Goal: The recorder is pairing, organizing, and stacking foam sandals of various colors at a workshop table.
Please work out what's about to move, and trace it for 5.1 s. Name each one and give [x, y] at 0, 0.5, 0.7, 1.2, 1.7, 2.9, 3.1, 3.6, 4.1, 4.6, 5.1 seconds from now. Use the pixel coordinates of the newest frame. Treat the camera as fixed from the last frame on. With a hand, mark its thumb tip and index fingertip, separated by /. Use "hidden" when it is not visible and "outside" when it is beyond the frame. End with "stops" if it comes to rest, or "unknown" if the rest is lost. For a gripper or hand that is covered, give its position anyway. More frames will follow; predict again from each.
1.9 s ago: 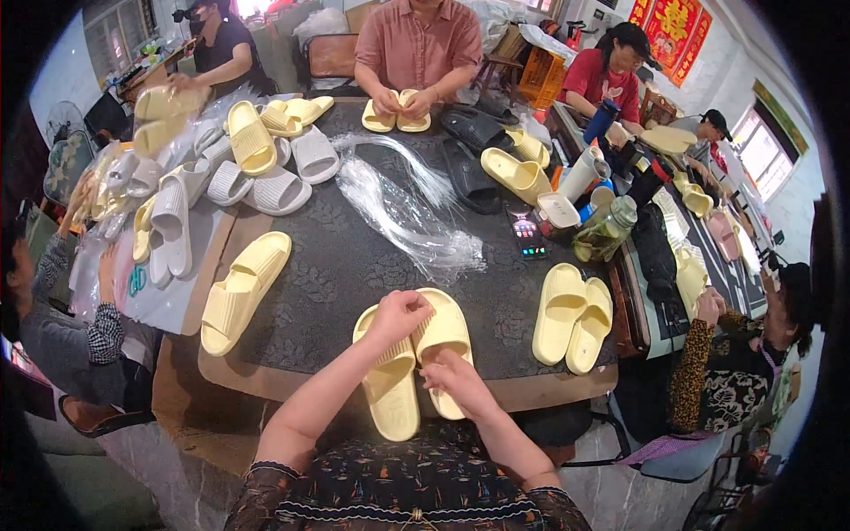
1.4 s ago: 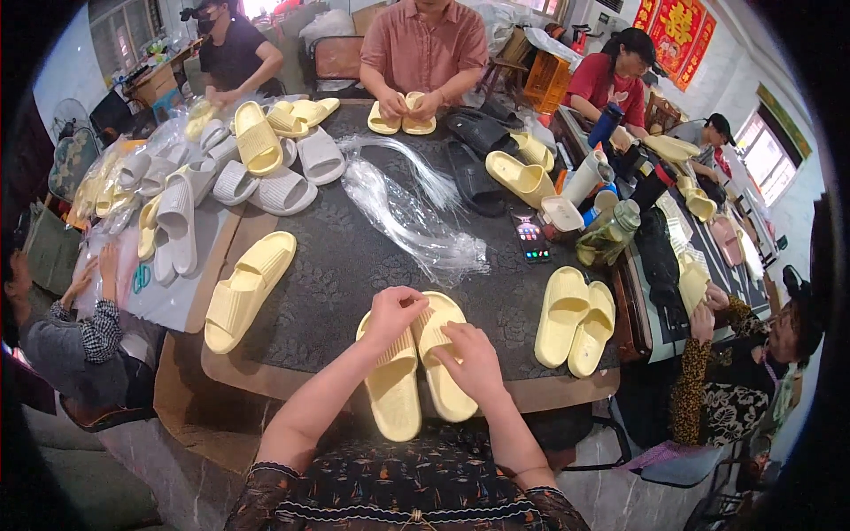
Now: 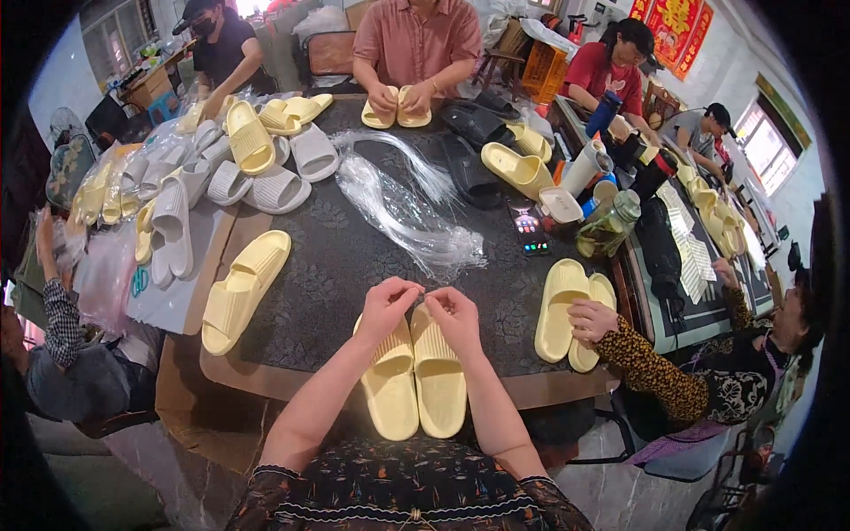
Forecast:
yellow foam sandal: [388, 373] [388, 373] [388, 373] [388, 373] [385, 368] [562, 326] stops
yellow foam sandal: [438, 370] [438, 370] [438, 370] [438, 370] [440, 354] [597, 330] stops
yellow foam sandal: [230, 309] [230, 309] [230, 309] [230, 309] [221, 314] [338, 376] [322, 363] [374, 351] [369, 355] [378, 351] [379, 354]
yellow foam sandal: [255, 271] [255, 271] [255, 271] [255, 271] [256, 265] [379, 326] [382, 326] [453, 343] [512, 369] [433, 361] [434, 358]
left hand: [415, 291]/[420, 288] [419, 298]/[417, 299] [418, 302]/[415, 303] [401, 288]/[392, 271] [280, 257]/[233, 249] [378, 402]/[370, 373] [352, 395]/[354, 375] [383, 393]/[405, 385] [339, 365]/[345, 363] [358, 357]/[362, 360] [358, 358]/[362, 362]
right hand: [428, 299]/[427, 299] [430, 301]/[428, 303] [428, 303]/[428, 304] [440, 304]/[444, 299] [402, 372]/[429, 363] [401, 340]/[413, 298] [388, 354]/[397, 307] [466, 362]/[495, 323] [531, 350]/[532, 321] [440, 326]/[443, 301] [410, 299]/[409, 291]

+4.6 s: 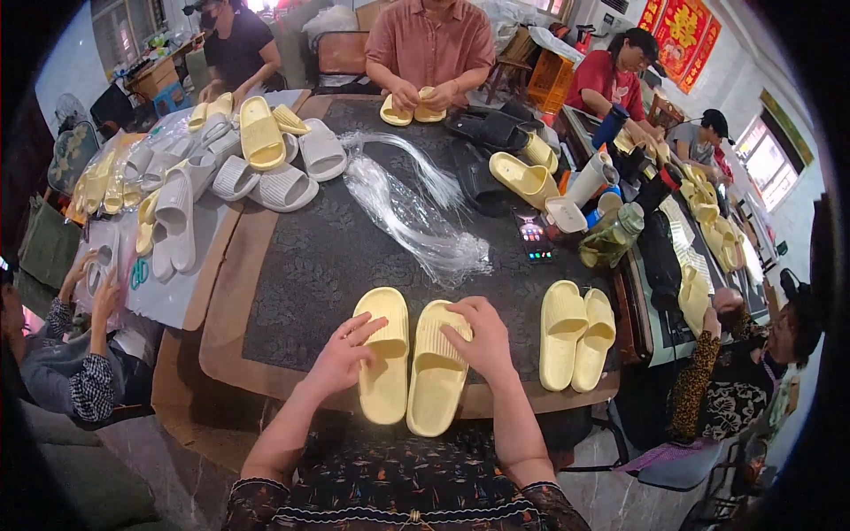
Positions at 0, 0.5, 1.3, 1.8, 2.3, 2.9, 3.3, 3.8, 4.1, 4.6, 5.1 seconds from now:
left hand: [361, 359]/[365, 363] [361, 361]/[366, 365] [393, 385]/[399, 365] [374, 349]/[373, 348] [387, 309]/[377, 307] [385, 296]/[386, 298] [384, 296]/[385, 299] [410, 298]/[407, 298] [440, 305]/[436, 308] [442, 326]/[436, 328] [436, 313]/[435, 315]
right hand: [446, 332]/[449, 307] [416, 303]/[415, 295] [383, 392]/[374, 401] [406, 403]/[411, 414] [384, 348]/[398, 359] [472, 354]/[467, 357] [551, 322]/[546, 322] [442, 366]/[446, 377] [429, 343]/[433, 348] [434, 351]/[435, 362] [435, 360]/[429, 352]

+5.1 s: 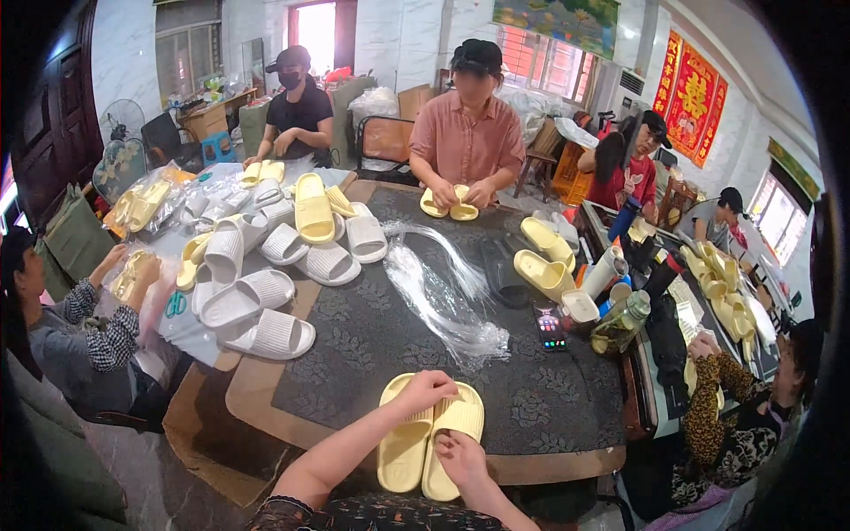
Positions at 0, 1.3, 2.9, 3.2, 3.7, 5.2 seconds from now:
left hand: [455, 389]/[454, 391] [429, 363]/[432, 358] [427, 361]/[430, 358] [429, 362]/[431, 359] [429, 362]/[431, 361] [435, 373]/[433, 372]
right hand: [450, 430]/[445, 422] [440, 376]/[438, 374] [443, 374]/[440, 372] [444, 374]/[442, 371] [446, 374]/[444, 371] [442, 376]/[441, 378]

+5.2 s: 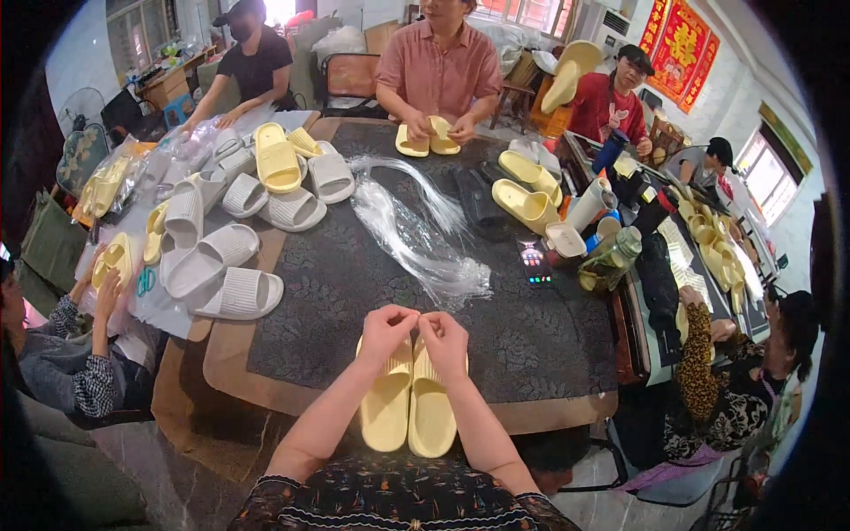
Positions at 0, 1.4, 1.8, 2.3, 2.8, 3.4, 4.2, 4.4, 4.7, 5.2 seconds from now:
yellow foam sandal: [385, 389] [447, 398] [546, 361] [552, 354] stops
yellow foam sandal: [432, 394] [500, 387] [586, 361] stops
grey foam sandal: [211, 259] [211, 259] [218, 254] [294, 344] [359, 377] [364, 383] stops
grey foam sandal: [234, 292] [234, 292] [240, 291] [347, 359] [423, 377] [424, 388] stops
left hand: [415, 318]/[412, 317] [345, 311]/[331, 290] [217, 279]/[226, 244] [319, 337]/[312, 337] [400, 387]/[392, 366] [411, 321]/[408, 319] [400, 313]/[401, 310] [407, 320]/[406, 316] [410, 316]/[408, 316] [306, 281]/[307, 269]
right hand: [422, 321]/[422, 324] [475, 400]/[487, 401] [571, 358]/[577, 367] [506, 358]/[523, 340] [442, 374]/[435, 352] [445, 382]/[442, 365] [417, 326]/[418, 324] [417, 326]/[417, 324] [422, 325]/[422, 324] [423, 383]/[424, 376]

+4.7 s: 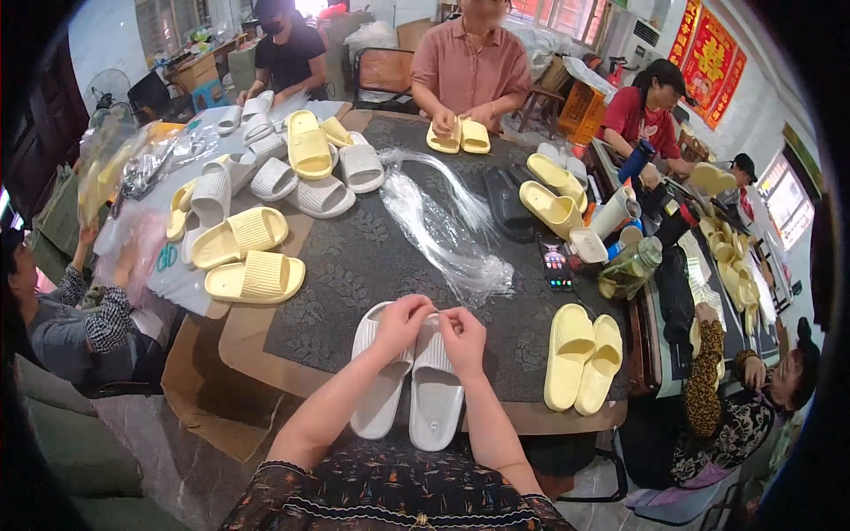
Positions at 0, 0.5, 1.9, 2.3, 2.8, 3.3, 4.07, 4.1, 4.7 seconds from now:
grey foam sandal: [381, 372] [381, 372] [456, 381] [592, 348] [596, 334] stops
grey foam sandal: [436, 381] [436, 381] [502, 338] [630, 334] [626, 339] stops
yellow foam sandal: [239, 238] [239, 238] [297, 328] [372, 365] [388, 371] stops
yellow foam sandal: [254, 279] [254, 279] [343, 346] [428, 371] [440, 377] stops
left hand: [430, 307]/[428, 308] [330, 265]/[331, 254] [322, 333]/[313, 340] [399, 378]/[397, 368] [386, 365]/[384, 356] [402, 328]/[393, 327] [425, 306]/[426, 307] stops
right hand: [441, 317]/[442, 316] [438, 374]/[440, 368] [495, 387]/[504, 373] [615, 346]/[622, 348] [549, 331]/[563, 311] [426, 319]/[427, 320] [441, 310]/[442, 309] stops

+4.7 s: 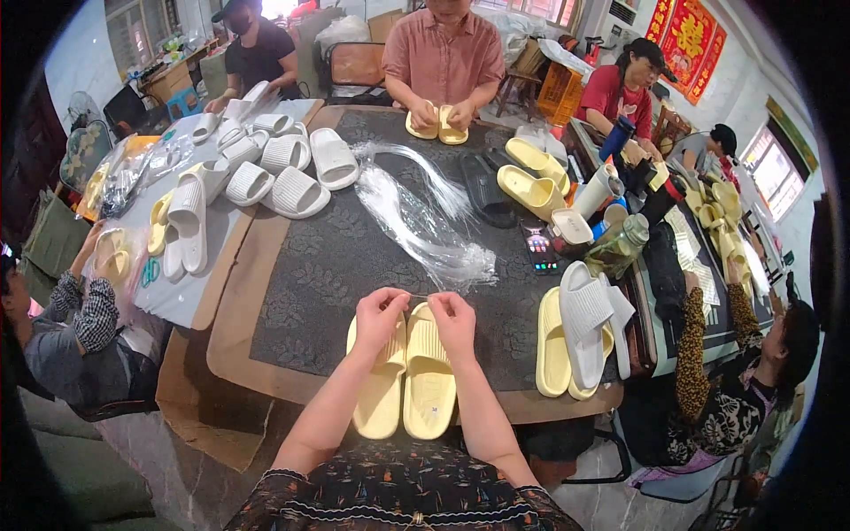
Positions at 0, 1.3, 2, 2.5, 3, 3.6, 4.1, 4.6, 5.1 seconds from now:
yellow foam sandal: [379, 373] [379, 373] [424, 365] [613, 298] stops
yellow foam sandal: [428, 372] [432, 366] [480, 341] [653, 288] [642, 293] stops
yellow foam sandal: hidden hidden hidden [120, 254] [120, 254] [120, 254] [120, 254] [120, 254] [195, 260]
yellow foam sandal: hidden hidden hidden [136, 256] [136, 256] [136, 256] [166, 274] [221, 291] [230, 288]
left hand: [405, 298]/[408, 297] [399, 292]/[402, 291] [362, 294]/[361, 282] [364, 315]/[363, 305] [369, 316]/[367, 307] [372, 313]/[372, 303] [206, 250]/[189, 230] [187, 296]/[165, 260] [221, 271]/[214, 270]
right hand: [428, 301]/[430, 299] [405, 382]/[424, 381] [454, 372]/[466, 368] [640, 300]/[645, 304] [595, 293]/[605, 280] [462, 321]/[455, 310] stops

